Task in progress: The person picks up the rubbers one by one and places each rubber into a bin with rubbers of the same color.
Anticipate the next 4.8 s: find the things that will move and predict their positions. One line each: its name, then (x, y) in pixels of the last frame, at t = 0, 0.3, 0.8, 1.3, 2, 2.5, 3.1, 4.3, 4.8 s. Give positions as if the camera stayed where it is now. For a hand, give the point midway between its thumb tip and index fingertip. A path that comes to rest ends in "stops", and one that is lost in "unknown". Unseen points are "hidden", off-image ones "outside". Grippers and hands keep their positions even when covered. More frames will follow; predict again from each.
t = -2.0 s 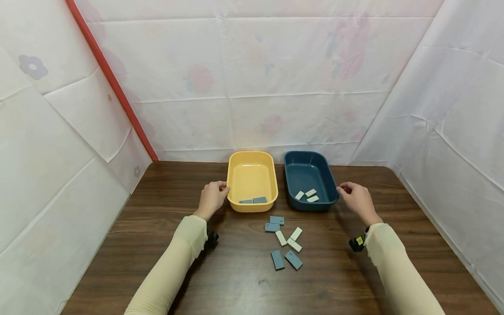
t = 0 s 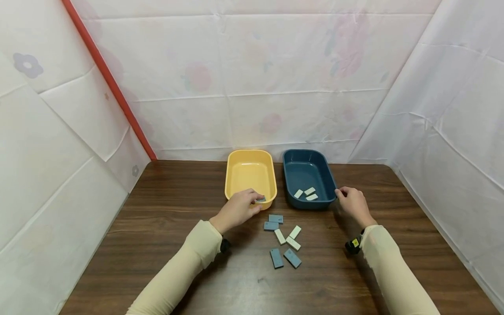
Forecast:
gray-blue rubber eraser: (272, 226) (272, 226) (272, 226) (272, 228) (272, 229) (271, 229) (268, 214) (247, 187) (248, 191)
left hand: (257, 204) (263, 217) (264, 227) (265, 229) (266, 231) (265, 231) (263, 217) (241, 188) (243, 193)

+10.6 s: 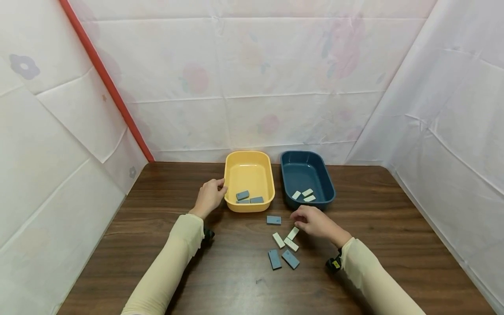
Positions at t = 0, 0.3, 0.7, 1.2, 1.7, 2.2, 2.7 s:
white rubber eraser: (293, 233) (293, 233) (293, 234) (293, 233) (295, 225) (300, 209) (306, 193)
right hand: (288, 222) (287, 228) (287, 235) (286, 235) (288, 228) (293, 211) (300, 194)

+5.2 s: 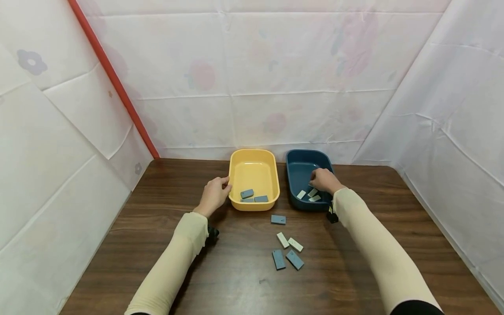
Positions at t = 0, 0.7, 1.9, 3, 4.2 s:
left hand: (223, 181) (223, 181) (223, 182) (227, 180) (274, 212)
right hand: (303, 183) (302, 178) (331, 187) (334, 194) (334, 194)

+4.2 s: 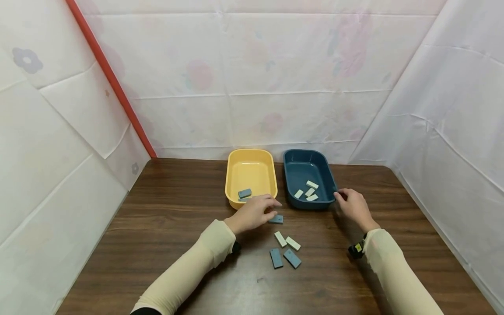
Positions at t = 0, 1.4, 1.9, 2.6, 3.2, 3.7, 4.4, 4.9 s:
gray-blue rubber eraser: (276, 219) (278, 221) (278, 224) (279, 217) (266, 197) (252, 185) (246, 182) (245, 184)
left hand: (272, 211) (274, 223) (275, 227) (277, 220) (265, 199) (249, 186) (242, 184) (241, 184)

